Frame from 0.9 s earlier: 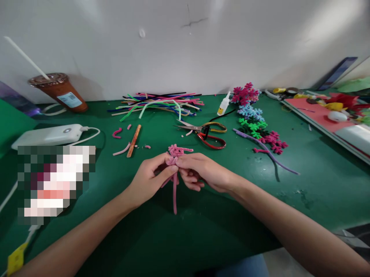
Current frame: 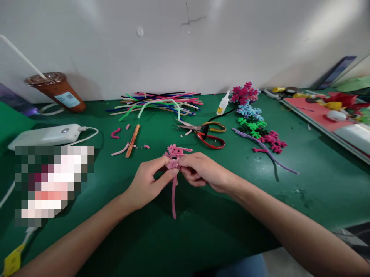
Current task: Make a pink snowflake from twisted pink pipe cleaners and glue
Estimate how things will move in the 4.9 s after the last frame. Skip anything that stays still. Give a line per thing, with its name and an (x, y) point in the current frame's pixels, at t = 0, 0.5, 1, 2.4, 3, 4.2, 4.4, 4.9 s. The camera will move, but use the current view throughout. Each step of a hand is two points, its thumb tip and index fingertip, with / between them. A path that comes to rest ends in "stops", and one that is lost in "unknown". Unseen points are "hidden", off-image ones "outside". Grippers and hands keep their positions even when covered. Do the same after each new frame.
left hand: (177, 169)/(172, 177) (179, 174)/(176, 183) (179, 168)/(177, 174) (169, 160)/(167, 171) (167, 155)/(165, 172) (174, 169)/(168, 179) (169, 159)/(168, 175) (167, 158)/(161, 174)
right hand: (178, 163)/(195, 170) (181, 171)/(193, 178) (179, 164)/(189, 175) (173, 171)/(172, 187) (172, 166)/(173, 179) (175, 174)/(182, 187) (174, 172)/(172, 182) unknown

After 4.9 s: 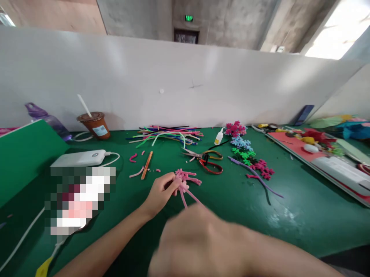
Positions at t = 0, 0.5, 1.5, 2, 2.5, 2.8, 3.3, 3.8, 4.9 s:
left hand: (181, 178)/(175, 192) (173, 172)/(169, 186) (182, 183)/(179, 190) (181, 179)/(182, 190) (186, 189)/(183, 197) (185, 186)/(182, 193) (185, 183)/(183, 190) (186, 185)/(184, 191) (185, 185)/(184, 193)

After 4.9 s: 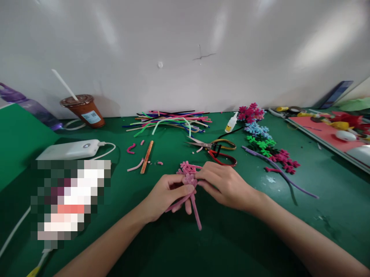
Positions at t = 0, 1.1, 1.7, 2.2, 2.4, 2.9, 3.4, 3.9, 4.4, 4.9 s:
pink pipe cleaner snowflake branch: (190, 184) (191, 187) (192, 189) (195, 190) (194, 189) (193, 189) (190, 185) (194, 188) stops
left hand: (194, 185)/(192, 195) (197, 193)/(195, 203) (198, 196)/(193, 209) (198, 200)/(197, 209) (197, 196)/(197, 205) (199, 193)/(197, 200) (192, 187)/(190, 194) (196, 190)/(190, 199) (195, 190)/(192, 197) (196, 189)/(192, 196)
right hand: (200, 181)/(196, 182) (202, 186)/(200, 187) (203, 194)/(200, 196) (200, 199)/(204, 207) (199, 194)/(204, 203) (203, 195)/(205, 199) (197, 183)/(204, 193) (199, 189)/(208, 197) (199, 186)/(210, 197) (203, 177)/(212, 191)

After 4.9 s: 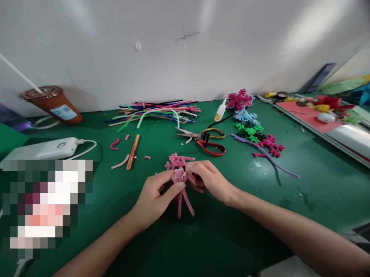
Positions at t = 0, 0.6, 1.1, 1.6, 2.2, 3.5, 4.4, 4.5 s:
left hand: (182, 182)/(179, 189) (180, 178)/(179, 195) (179, 182)/(178, 201) (179, 180)/(182, 181) (181, 181)/(182, 195) (180, 180)/(177, 196) (181, 179)/(179, 192) (179, 178)/(177, 191)
right hand: (188, 169)/(198, 182) (182, 175)/(183, 191) (181, 189)/(181, 200) (181, 177)/(195, 194) (184, 175)/(190, 184) (180, 188)/(184, 195) (181, 186)/(184, 197) (180, 184)/(184, 196)

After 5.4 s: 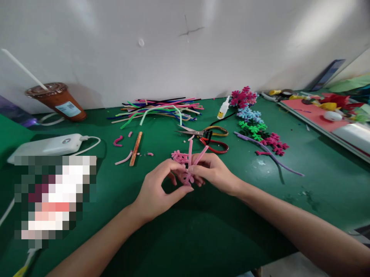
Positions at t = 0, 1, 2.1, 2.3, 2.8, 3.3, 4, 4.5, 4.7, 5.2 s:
pink pipe cleaner snowflake branch: (188, 175) (184, 170) (184, 168) (184, 170) (186, 169) (181, 168) (181, 169) (180, 170) (179, 171) (177, 163)
left hand: (191, 187)/(187, 173) (178, 177)/(180, 179) (179, 172)/(183, 174) (179, 170)/(180, 181) (180, 176)/(187, 171) (177, 167)/(175, 176) (175, 167)/(176, 171) (176, 170)/(183, 167) (176, 170)/(180, 172) (173, 167)/(178, 155)
right hand: (186, 169)/(191, 177) (183, 174)/(189, 181) (184, 169)/(191, 180) (186, 174)/(187, 182) (188, 166)/(194, 177) (188, 166)/(191, 177) (189, 166)/(195, 177) (193, 163)/(205, 172) (193, 164)/(202, 173) (197, 157)/(208, 165)

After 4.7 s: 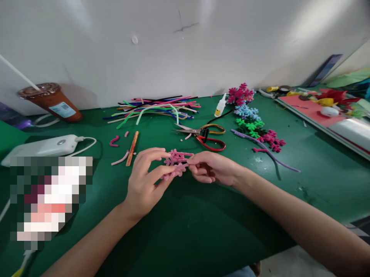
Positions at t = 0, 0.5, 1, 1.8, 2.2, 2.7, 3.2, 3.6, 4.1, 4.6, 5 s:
pink pipe cleaner snowflake branch: (174, 170) (173, 162) (173, 164) (173, 161) (170, 161) (170, 163) (168, 160) (179, 171) (179, 174) (178, 176) (161, 156)
left hand: (171, 169)/(175, 171) (169, 166)/(173, 154) (170, 166)/(170, 167) (167, 165)/(175, 158) (167, 160)/(165, 167) (167, 159)/(170, 166) (168, 158)/(170, 165) (181, 174)/(176, 180) (180, 174)/(174, 183) (182, 177)/(182, 185) (163, 156)/(162, 160)
right hand: (188, 163)/(198, 172) (193, 156)/(204, 163) (190, 159)/(197, 170) (194, 158)/(203, 165) (191, 155)/(197, 168) (196, 159)/(195, 165) (186, 175)/(189, 188) (183, 165)/(190, 180) (181, 171)/(187, 180) (181, 166)/(188, 182) (194, 145)/(195, 148)

